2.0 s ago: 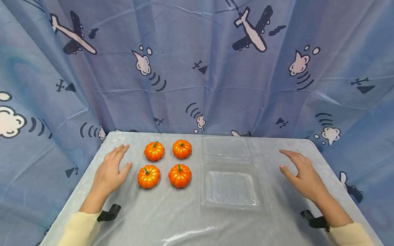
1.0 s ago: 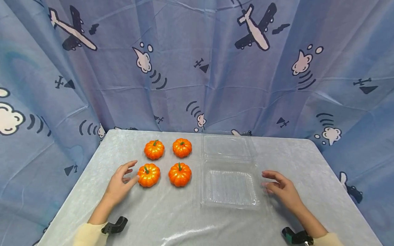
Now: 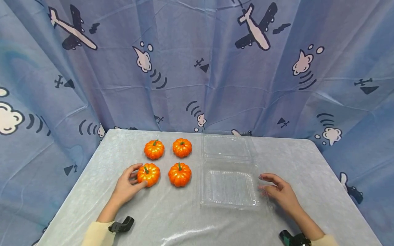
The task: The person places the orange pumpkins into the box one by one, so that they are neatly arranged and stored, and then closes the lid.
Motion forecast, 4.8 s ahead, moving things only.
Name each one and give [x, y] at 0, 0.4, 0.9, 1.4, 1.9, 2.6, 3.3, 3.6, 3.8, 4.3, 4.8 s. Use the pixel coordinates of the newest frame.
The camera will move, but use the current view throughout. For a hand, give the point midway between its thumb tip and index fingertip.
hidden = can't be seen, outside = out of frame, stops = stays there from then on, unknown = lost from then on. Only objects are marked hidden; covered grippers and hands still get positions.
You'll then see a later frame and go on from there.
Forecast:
small orange pumpkin: [148, 176] [148, 176] [148, 175] [150, 170] [159, 165] [178, 160] [202, 156] [215, 160] [223, 164] [236, 175] [243, 183]
left hand: [152, 173] [152, 173] [152, 173] [154, 168] [162, 163] [180, 158] [204, 154] [218, 158] [225, 161] [240, 170] [247, 179]

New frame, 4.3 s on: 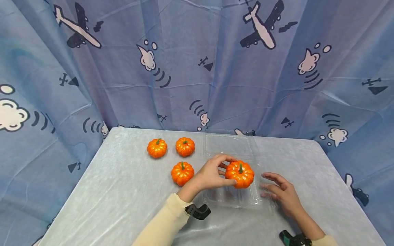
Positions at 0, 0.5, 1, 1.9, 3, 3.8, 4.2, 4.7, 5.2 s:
small orange pumpkin: [239, 175] [246, 184] [247, 189] [249, 193] stops
left hand: [243, 171] [251, 180] [251, 185] [254, 191] [250, 186] [227, 166] [203, 155] [186, 158] [184, 167]

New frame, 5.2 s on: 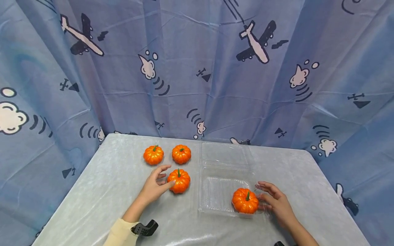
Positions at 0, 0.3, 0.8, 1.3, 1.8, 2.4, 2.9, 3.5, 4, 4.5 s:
small orange pumpkin: [179, 181] [179, 181] [179, 181] [179, 182] [178, 181] [179, 180] [185, 180] [199, 181] [210, 184] [216, 188]
left hand: [180, 173] [181, 176] [182, 179] [182, 179] [182, 179] [182, 178] [188, 178] [202, 179] [212, 181] [220, 185]

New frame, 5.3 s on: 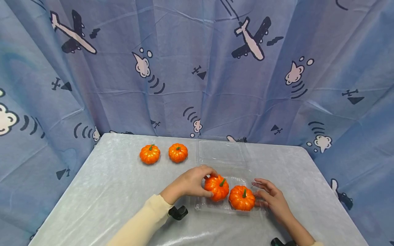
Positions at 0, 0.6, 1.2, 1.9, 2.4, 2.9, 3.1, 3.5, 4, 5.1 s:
left hand: [221, 185] [223, 189] [221, 192] [219, 193] [219, 191] [219, 184] [216, 178] [209, 165] [194, 153] [162, 144]

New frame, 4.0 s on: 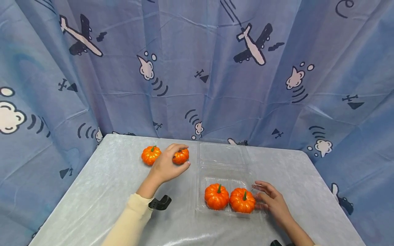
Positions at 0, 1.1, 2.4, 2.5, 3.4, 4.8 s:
small orange pumpkin: [151, 156] [151, 156] [152, 156] [152, 156] [153, 156] [172, 150]
left hand: [195, 155] [164, 145] [156, 150] [156, 151] [157, 151] [176, 147]

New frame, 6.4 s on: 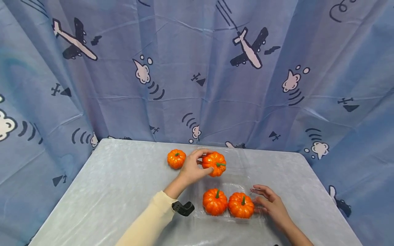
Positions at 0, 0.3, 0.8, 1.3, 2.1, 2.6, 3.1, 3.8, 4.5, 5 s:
small orange pumpkin: [214, 165] [219, 166] [228, 171] [232, 178] [234, 180] [236, 180] stops
left hand: [219, 160] [224, 164] [234, 169] [239, 175] [242, 178] stops

